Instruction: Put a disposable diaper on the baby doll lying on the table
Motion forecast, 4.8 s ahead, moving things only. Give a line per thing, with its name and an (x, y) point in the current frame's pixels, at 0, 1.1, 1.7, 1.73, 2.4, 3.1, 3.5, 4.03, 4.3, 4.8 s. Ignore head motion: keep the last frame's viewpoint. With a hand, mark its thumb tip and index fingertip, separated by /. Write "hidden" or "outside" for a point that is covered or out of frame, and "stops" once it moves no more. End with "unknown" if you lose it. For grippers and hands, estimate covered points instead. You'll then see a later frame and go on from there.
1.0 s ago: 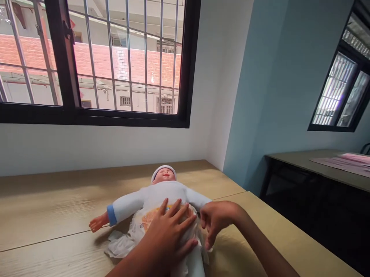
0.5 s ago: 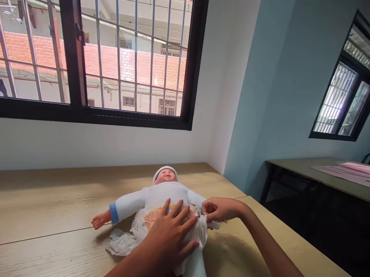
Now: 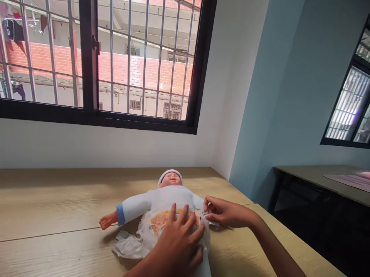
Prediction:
left hand: (205, 250)/(207, 229) (206, 250)/(209, 220) (206, 250)/(208, 226) (206, 250)/(208, 225) (205, 246)/(205, 219) (220, 272)/(209, 238) (219, 271)/(210, 234) (213, 262)/(209, 259) (215, 265)/(209, 265) (219, 270)/(210, 247)
right hand: (206, 221)/(208, 215) (210, 227)/(205, 217) (209, 222)/(204, 216) (209, 223)/(204, 216) (221, 228)/(212, 220) (221, 224)/(218, 226) (210, 237)/(211, 239) (199, 219)/(197, 212) (192, 219)/(190, 217) (195, 194)/(188, 195)

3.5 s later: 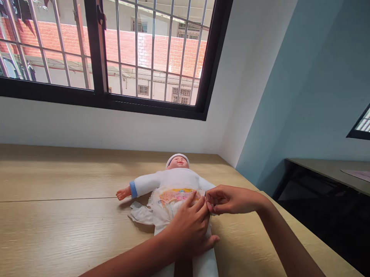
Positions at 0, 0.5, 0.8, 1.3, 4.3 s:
left hand: (221, 240)/(214, 212) (216, 234)/(212, 231) (217, 236)/(211, 235) (221, 240)/(214, 222) (213, 248)/(215, 233)
right hand: (215, 213)/(215, 215) (204, 198)/(203, 192) (198, 197)/(196, 196) (202, 175)/(196, 176) (143, 206)/(134, 206)

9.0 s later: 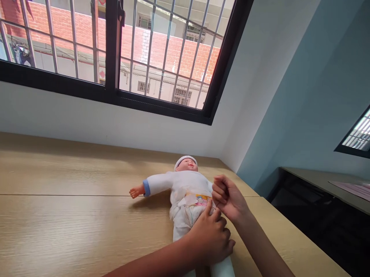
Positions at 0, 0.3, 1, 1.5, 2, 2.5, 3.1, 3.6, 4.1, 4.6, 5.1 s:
white disposable diaper: (190, 209) (192, 209) (213, 217) (213, 217) (206, 215) (204, 214) (201, 218) (200, 215) stops
left hand: (236, 243)/(227, 233) (235, 245)/(223, 238) (225, 210)/(223, 197) (198, 185)/(191, 185) (197, 198)/(192, 202) (196, 198)/(194, 200) (195, 203)/(191, 203) (198, 201)/(192, 198) (200, 193)/(196, 186) (200, 205)/(189, 199) (198, 200)/(189, 196)
right hand: (214, 180)/(228, 189) (251, 167)/(263, 185) (351, 179)/outside (277, 160)/(285, 175) (211, 207)/(205, 195) (212, 202)/(206, 195) (207, 203)/(208, 203) (205, 200)/(207, 201) (205, 194)/(204, 196) (202, 196)/(206, 202) (203, 193)/(204, 199)

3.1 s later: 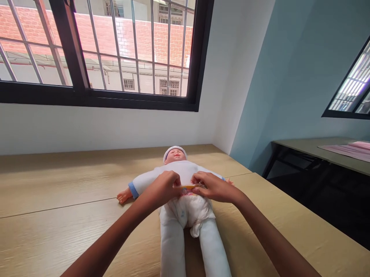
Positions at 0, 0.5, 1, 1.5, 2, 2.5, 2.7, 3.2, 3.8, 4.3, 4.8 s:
left hand: (181, 193)/(178, 194) (183, 190)/(178, 189) (182, 182)/(179, 176) (185, 194)/(174, 190) (182, 189)/(175, 187) (187, 190)/(186, 184) (187, 191)/(186, 184) (185, 187)/(185, 185) (153, 187)/(152, 179) (142, 186)/(133, 190) (142, 189)/(148, 176)
right hand: (194, 190)/(196, 190) (192, 188)/(195, 188) (191, 182)/(192, 184) (188, 185)/(194, 189) (189, 182)/(192, 186) (191, 186)/(188, 186) (191, 188)/(189, 186) (186, 186)/(188, 187) (216, 188)/(212, 178) unknown

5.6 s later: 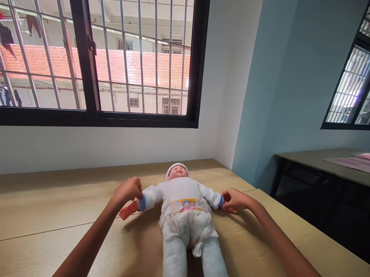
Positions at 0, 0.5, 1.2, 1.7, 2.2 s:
left hand: (136, 201)/(137, 199) (148, 192)/(145, 194) (142, 200)/(140, 199) (143, 207)/(142, 201) (155, 197)/(158, 185)
right hand: (226, 209)/(224, 208) (221, 205)/(217, 198) (217, 204)/(217, 196) (217, 206)/(217, 198) (220, 204)/(216, 198)

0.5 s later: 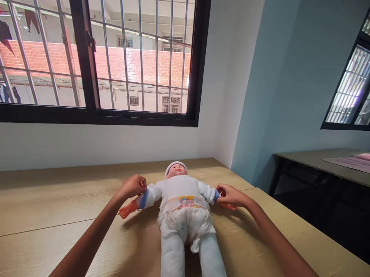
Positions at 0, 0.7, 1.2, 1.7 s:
left hand: (148, 190)/(144, 192) (142, 198)/(140, 196) (143, 205)/(142, 199) (154, 195)/(157, 182)

